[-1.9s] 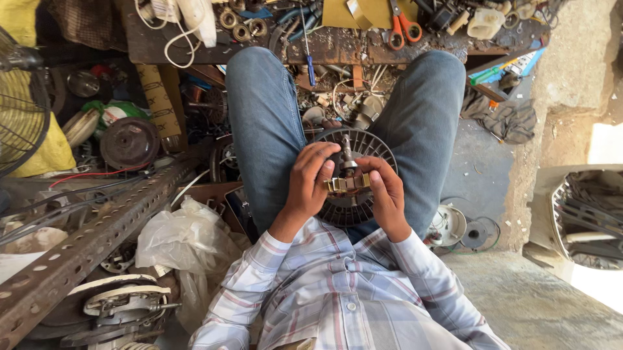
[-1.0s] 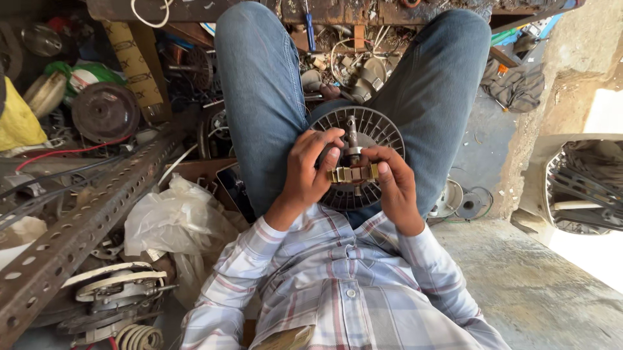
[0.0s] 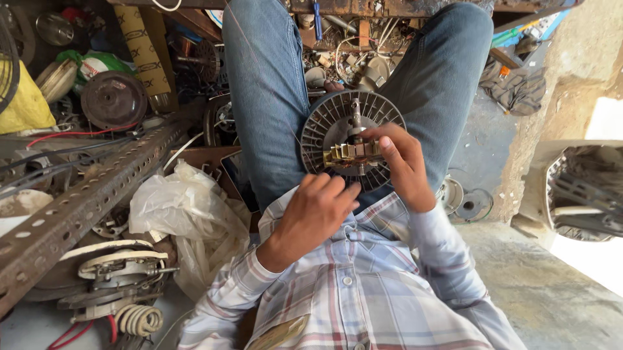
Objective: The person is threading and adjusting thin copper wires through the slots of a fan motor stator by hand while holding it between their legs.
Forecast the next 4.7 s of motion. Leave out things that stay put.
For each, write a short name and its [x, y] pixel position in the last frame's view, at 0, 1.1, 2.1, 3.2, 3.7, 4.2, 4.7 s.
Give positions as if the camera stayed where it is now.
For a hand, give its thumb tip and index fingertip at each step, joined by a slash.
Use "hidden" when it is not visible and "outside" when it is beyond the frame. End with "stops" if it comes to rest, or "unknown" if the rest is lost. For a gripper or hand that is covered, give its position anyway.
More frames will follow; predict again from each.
fan motor stator with metal shaft: [354, 152] [359, 146] [355, 145] [361, 149] [363, 152] [380, 159] [365, 153]
thin copper wire: [300, 146] [335, 113] [326, 109] hidden [330, 160] [339, 137] [346, 118]
left hand: [358, 208]/[357, 189] [348, 115]/[336, 111] [338, 108]/[327, 111] [356, 166]/[344, 161] [349, 199]/[348, 200] [396, 149]/[389, 151] [353, 124]/[342, 119]
right hand: [382, 136]/[364, 137] [392, 153]/[394, 148] [360, 159]/[363, 151] [399, 129]/[365, 137] [359, 185]/[361, 174] [373, 168]/[375, 165] [391, 161]/[395, 157]

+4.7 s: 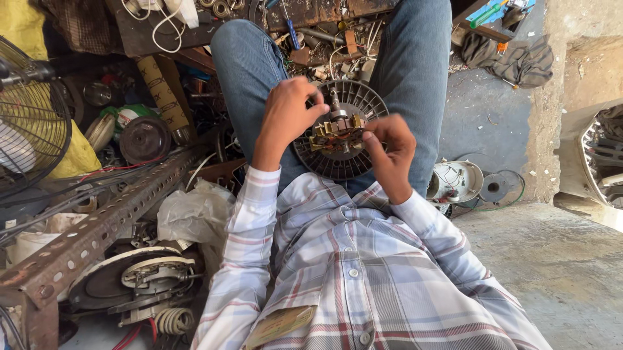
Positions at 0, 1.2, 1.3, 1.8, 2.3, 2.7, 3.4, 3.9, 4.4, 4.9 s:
fan motor stator with metal shaft: [340, 130] [330, 117] [331, 115] [331, 112] [332, 113] [331, 111] [332, 111] [333, 127] [335, 132] [337, 131]
thin copper wire: [321, 105] [311, 84] [309, 82] [306, 79] [306, 80] [306, 81] hidden hidden hidden [280, 128]
left hand: [329, 109]/[318, 107] [332, 127]/[324, 119] [332, 126]/[325, 120] [331, 120]/[324, 121] [330, 121]/[325, 118] [329, 120]/[327, 116] [328, 118]/[322, 118] [319, 100]/[316, 90] [321, 116]/[305, 126] [332, 183]/[324, 181]
right hand: [365, 133]/[367, 129] [336, 123]/[346, 109] [337, 121]/[347, 109] [336, 119]/[346, 108] [337, 120]/[347, 112] [336, 119]/[346, 105] [338, 120]/[347, 117] [374, 108]/[343, 111] [362, 113]/[337, 123] [341, 163]/[332, 154]

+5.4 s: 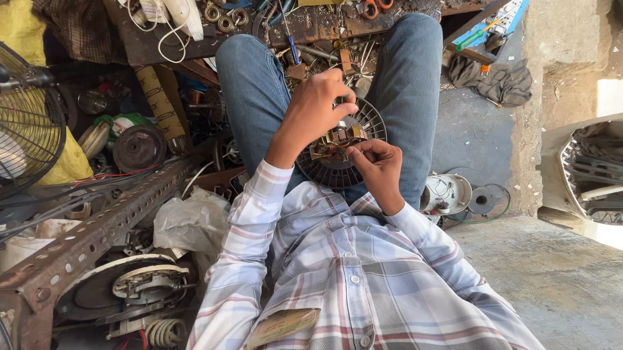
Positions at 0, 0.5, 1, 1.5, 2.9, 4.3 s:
fan motor stator with metal shaft: [340, 138] [340, 136] [340, 135] [339, 138] [335, 151] [348, 147]
thin copper wire: [347, 107] [318, 116] [288, 126] [343, 103] [308, 107] hidden
left hand: [356, 109]/[347, 105] [321, 117]/[309, 117] [341, 179]/[335, 176] [346, 99]/[336, 98] [320, 118]/[312, 119] [349, 166]/[346, 165]
right hand: [351, 149]/[353, 154] [363, 106]/[344, 124] [351, 171]/[340, 159] [354, 147]/[357, 149] [364, 125]/[341, 142] [354, 168]/[358, 166]

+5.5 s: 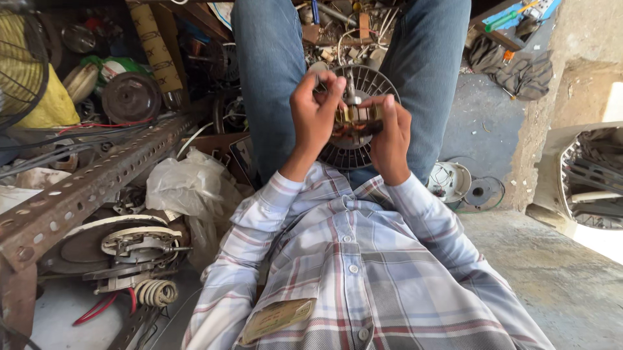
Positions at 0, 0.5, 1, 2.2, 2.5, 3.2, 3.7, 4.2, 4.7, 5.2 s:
fan motor stator with metal shaft: [354, 116] [352, 103] [350, 108] [351, 112] [351, 119] [353, 119] [351, 111] [347, 116] [352, 112] [359, 116]
left hand: [341, 82]/[338, 85] [337, 71]/[334, 76] [337, 84]/[325, 86] [348, 84]/[332, 71] [353, 160]/[347, 147] [348, 86]/[338, 84] [356, 166]/[356, 155] [353, 71]/[345, 67] [337, 92]/[326, 93] [350, 121]/[344, 118]
right hand: [392, 100]/[366, 109] [391, 82]/[358, 94] [388, 88]/[353, 103] [380, 92]/[365, 95] [379, 97]/[366, 102] [384, 113]/[383, 105] [373, 124]/[372, 130] [363, 126]/[366, 128] [387, 95]/[367, 90] [370, 105]/[356, 97]

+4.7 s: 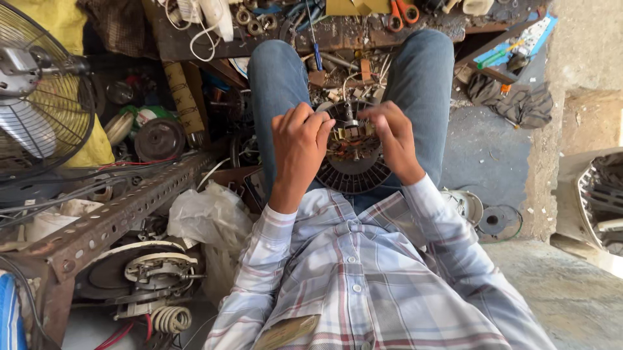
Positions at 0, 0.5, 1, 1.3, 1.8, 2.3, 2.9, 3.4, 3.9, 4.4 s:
fan motor stator with metal shaft: [351, 136] [355, 139] [351, 137] [367, 139] [350, 136] [352, 131] [349, 138] [350, 141] [352, 133] [353, 132]
thin copper wire: [309, 123] [312, 124] [314, 141] [313, 139] [310, 136] [307, 133] hidden hidden hidden [301, 130]
left hand: [335, 119]/[326, 120] [348, 144]/[343, 142] [353, 179]/[352, 168] [361, 143]/[359, 143] [337, 113]/[327, 113] [352, 171]/[345, 168] [363, 117]/[354, 112] [350, 109]/[344, 106] [334, 99]/[325, 100] [353, 170]/[347, 163]
right hand: [380, 120]/[364, 117] [363, 128]/[352, 123] [362, 155]/[354, 143] [359, 155]/[361, 152] [370, 120]/[355, 128] [360, 165]/[348, 150] [360, 144]/[373, 149] [367, 136]/[372, 139] [377, 115]/[360, 117] [371, 107]/[356, 121]

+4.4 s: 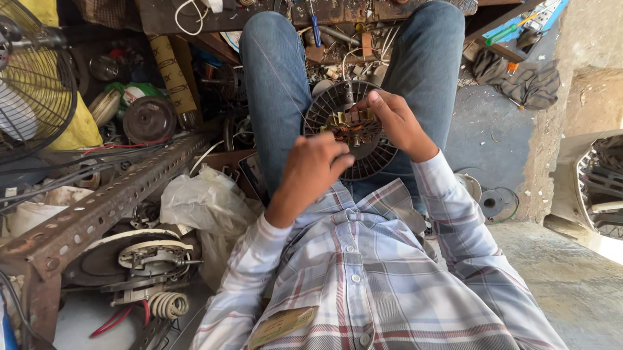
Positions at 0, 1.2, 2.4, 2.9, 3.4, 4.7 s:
fan motor stator with metal shaft: [352, 121] [353, 126] [352, 121] [351, 121] [361, 134] [343, 131]
left hand: [353, 160]/[346, 153] [346, 136]/[337, 133] [335, 106]/[324, 107] [350, 159]/[346, 148] [364, 107]/[359, 115] [359, 83]/[351, 80]
right hand: [371, 94]/[355, 108] [362, 97]/[354, 117] [378, 87]/[361, 96] [368, 89]/[354, 105] [359, 139]/[361, 137] [353, 136]/[358, 137]

